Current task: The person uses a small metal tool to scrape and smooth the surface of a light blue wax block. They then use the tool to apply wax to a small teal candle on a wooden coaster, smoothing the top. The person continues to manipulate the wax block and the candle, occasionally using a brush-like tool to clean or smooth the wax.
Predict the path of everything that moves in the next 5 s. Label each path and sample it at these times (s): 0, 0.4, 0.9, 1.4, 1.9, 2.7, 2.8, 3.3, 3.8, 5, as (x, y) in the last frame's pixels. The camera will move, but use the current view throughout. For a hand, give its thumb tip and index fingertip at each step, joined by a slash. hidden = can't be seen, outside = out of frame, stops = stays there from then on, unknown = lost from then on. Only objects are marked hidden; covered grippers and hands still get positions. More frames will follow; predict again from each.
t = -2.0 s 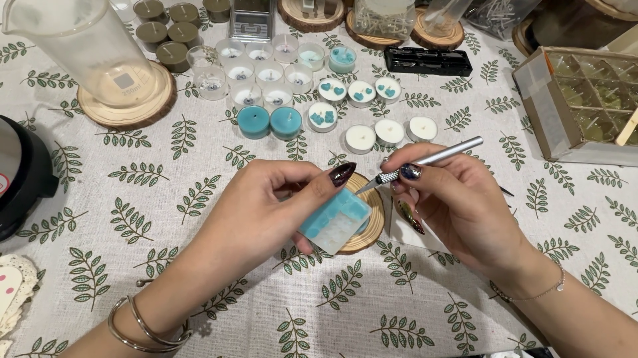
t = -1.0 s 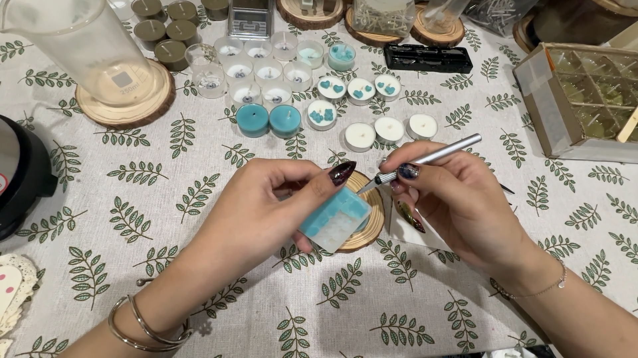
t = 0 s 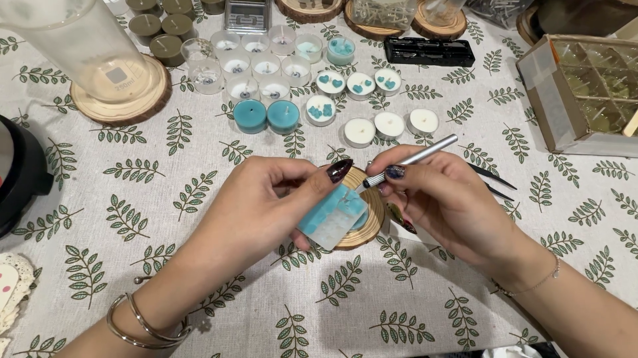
translucent mold with light blue wax: (333, 217) (316, 202) (313, 198) (314, 199) (313, 200) (309, 196) (308, 196) (312, 199) (330, 217) (325, 199)
silver craft knife: (404, 166) (409, 161) (395, 171) (394, 169) (394, 172) (393, 168) (391, 171) (410, 153) (393, 157) (396, 158)
left hand: (330, 185)/(336, 192) (315, 169)/(324, 177) (315, 159)/(318, 171) (311, 167)/(321, 170) (312, 167)/(319, 174) (304, 161)/(313, 172) (305, 161)/(313, 172) (309, 165)/(319, 176) (331, 182)/(338, 199) (323, 165)/(326, 185)
right hand: (398, 176)/(375, 175) (409, 170)/(386, 167) (395, 179)/(380, 182) (400, 173)/(382, 175) (404, 177)/(385, 175) (398, 169)/(376, 174) (394, 173)/(373, 178) (412, 151)/(396, 158) (397, 149)/(379, 161) (391, 158)/(379, 169)

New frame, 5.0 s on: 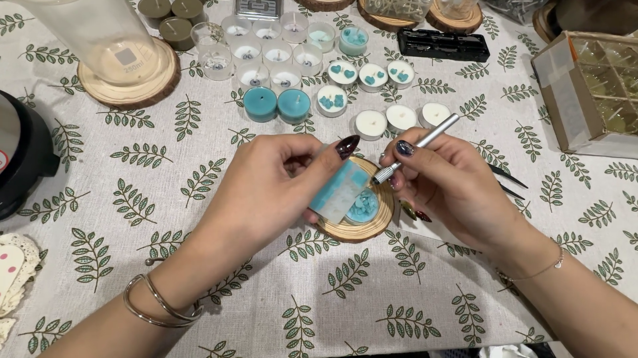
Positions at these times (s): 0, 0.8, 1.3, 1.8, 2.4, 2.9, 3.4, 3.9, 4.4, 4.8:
translucent mold with light blue wax: (338, 191) (336, 191) (336, 195) (341, 207) (343, 206) (347, 197) (346, 193) (344, 203) (345, 196) (345, 195)
silver craft knife: (412, 152) (414, 154) (430, 145) (419, 151) (410, 154) (421, 149) (431, 147) (428, 148) (432, 148) (434, 146)
left hand: (338, 156)/(338, 177) (336, 153)/(338, 172) (335, 160)/(340, 178) (342, 172)/(346, 186) (341, 171)/(347, 187) (341, 161)/(351, 180) (336, 159)/(349, 179) (340, 166)/(349, 185) (336, 162)/(348, 184) (334, 161)/(347, 180)
right hand: (406, 152)/(394, 162) (408, 153)/(396, 162) (430, 137)/(411, 150) (421, 142)/(399, 151) (414, 147)/(394, 157) (423, 139)/(405, 151) (435, 141)/(414, 150) (430, 140)/(409, 152) (434, 139)/(415, 150) (437, 138)/(417, 151)

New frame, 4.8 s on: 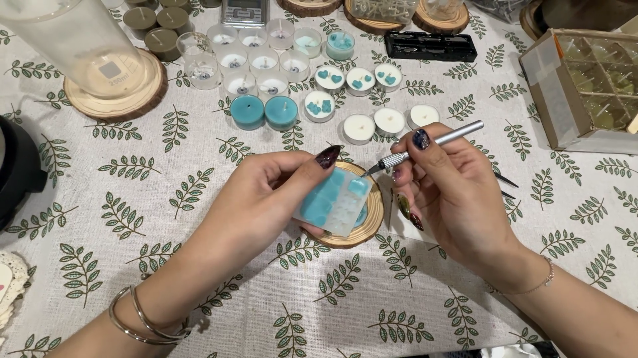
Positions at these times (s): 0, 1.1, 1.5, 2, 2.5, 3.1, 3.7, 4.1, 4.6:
translucent mold with light blue wax: (334, 201) (331, 202) (316, 204) (311, 198) (312, 200) (323, 205) (329, 192) (306, 183) (340, 193)
silver craft knife: (421, 149) (420, 151) (415, 153) (403, 163) (413, 157) (417, 152) (443, 137) (428, 151) (460, 141)
left hand: (322, 168)/(336, 186) (321, 168)/(334, 189) (314, 168)/(320, 184) (311, 157)/(316, 179) (313, 159)/(321, 181) (322, 164)/(329, 177) (311, 163)/(326, 185) (296, 144)/(316, 171) (314, 165)/(332, 188)
right hand: (423, 142)/(405, 154) (422, 142)/(401, 154) (411, 143)/(395, 156) (402, 161)/(390, 175) (412, 154)/(401, 165) (422, 143)/(401, 159) (443, 128)/(424, 141) (430, 138)/(409, 151) (451, 147)/(434, 139)

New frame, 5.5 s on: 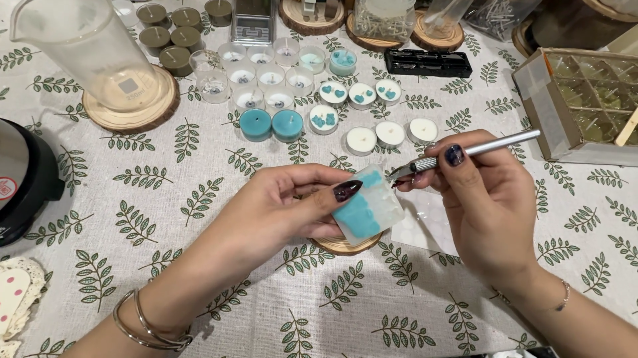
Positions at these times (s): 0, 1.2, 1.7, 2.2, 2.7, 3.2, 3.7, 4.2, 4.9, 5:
translucent mold with light blue wax: (366, 206) (366, 207) (367, 209) (363, 209) (360, 209) (360, 206) (360, 207) (361, 207) (333, 186) (329, 184)
silver craft knife: (463, 154) (454, 156) (456, 160) (455, 162) (458, 170) (459, 174) (455, 175) (455, 176) (443, 163) (439, 159)
left hand: (338, 193)/(355, 183) (340, 194)/(356, 188) (341, 192)/(357, 190) (342, 198)/(356, 192) (342, 197)/(354, 191) (338, 196)/(350, 189) (341, 195)/(353, 192) (341, 197)/(353, 191) (319, 173)/(328, 175) (317, 168)/(326, 171)
right hand: (456, 156)/(438, 153) (447, 161)/(428, 161) (448, 166)/(430, 164) (446, 171)/(427, 163) (444, 181)/(425, 172) (441, 182)/(423, 175) (436, 183)/(420, 178) (434, 186)/(417, 178) (437, 174)/(418, 163) (436, 169)/(418, 164)

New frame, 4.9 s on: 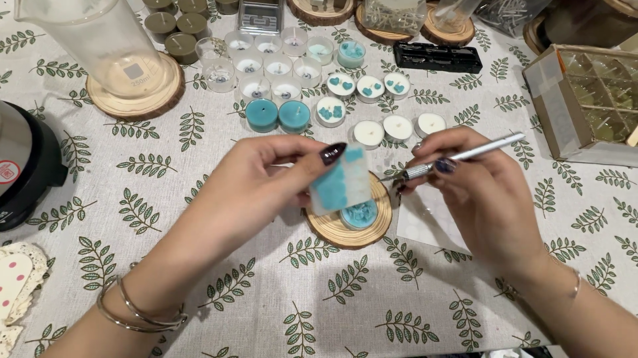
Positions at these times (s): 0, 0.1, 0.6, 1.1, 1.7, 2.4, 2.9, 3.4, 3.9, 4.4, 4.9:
translucent mold with light blue wax: (340, 179) (336, 177) (344, 193) (343, 203) (344, 206) (345, 210) (335, 223) (335, 227) (336, 214) (333, 215) (329, 218)
silver craft knife: (453, 158) (449, 154) (460, 151) (458, 159) (453, 163) (453, 163) (456, 166) (407, 171) (407, 162) (407, 155) (418, 189)
left hand: (326, 165)/(335, 168) (324, 161)/(333, 164) (332, 170)/(343, 181) (335, 175)/(343, 183) (338, 180)/(348, 186) (342, 183)/(350, 187) (342, 184)/(345, 200) (352, 190)/(340, 207) (351, 180)/(345, 192) (351, 178)/(342, 199) (350, 178)/(341, 194)
right hand: (447, 169)/(427, 157) (445, 164)/(427, 159) (448, 158)/(433, 147) (446, 163)/(430, 155) (439, 172)/(424, 162) (442, 171)/(424, 162) (434, 181)/(421, 161) (410, 182)/(395, 180) (407, 169)/(396, 172) (406, 166)/(392, 162) (391, 197)/(384, 184)

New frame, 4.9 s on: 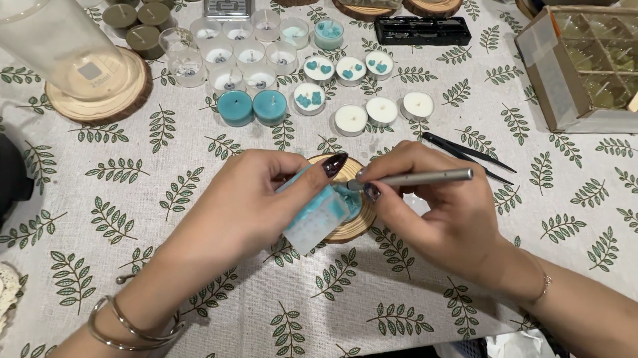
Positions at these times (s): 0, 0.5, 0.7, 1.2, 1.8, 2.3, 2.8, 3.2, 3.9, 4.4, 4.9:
translucent mold with light blue wax: (313, 216) (308, 205) (304, 203) (295, 197) (287, 189) (279, 160) (287, 157) (287, 151) (282, 145) (287, 160) (297, 178)
silver craft knife: (404, 180) (412, 205) (430, 193) (394, 155) (414, 145) (381, 187) (407, 25) hidden hidden (358, 190) (454, 167)
teal tealight topped with wax shavings: (349, 202) (349, 202) (349, 202) (349, 202) (349, 202) (347, 206) (366, 34) (355, 25) (350, 26) (344, 28) (344, 28)
teal tealight topped with wax pieces: (328, 35) (328, 35) (328, 35) (328, 35) (328, 35) (328, 35) (328, 35) (328, 35) (340, 15) (326, 198) (324, 202)
left hand: (331, 173)/(326, 189) (316, 162)/(317, 183) (308, 160)/(311, 184) (301, 147)/(310, 173) (281, 140)/(296, 164) (260, 116)/(287, 152) (266, 116)/(291, 149) (262, 110)/(292, 140) (257, 105)/(285, 140) (265, 114)/(289, 142) (283, 136)/(297, 150)
right hand: (376, 191)/(368, 177) (382, 211)/(375, 198) (395, 198)/(389, 190) (399, 162)/(384, 165) (418, 153)/(401, 152) (353, 232)/(347, 187) (375, 61)/(372, 23) (361, 48)/(362, 19) (337, 34)/outside (333, 223)/(328, 174) (436, 169)/(392, 158)

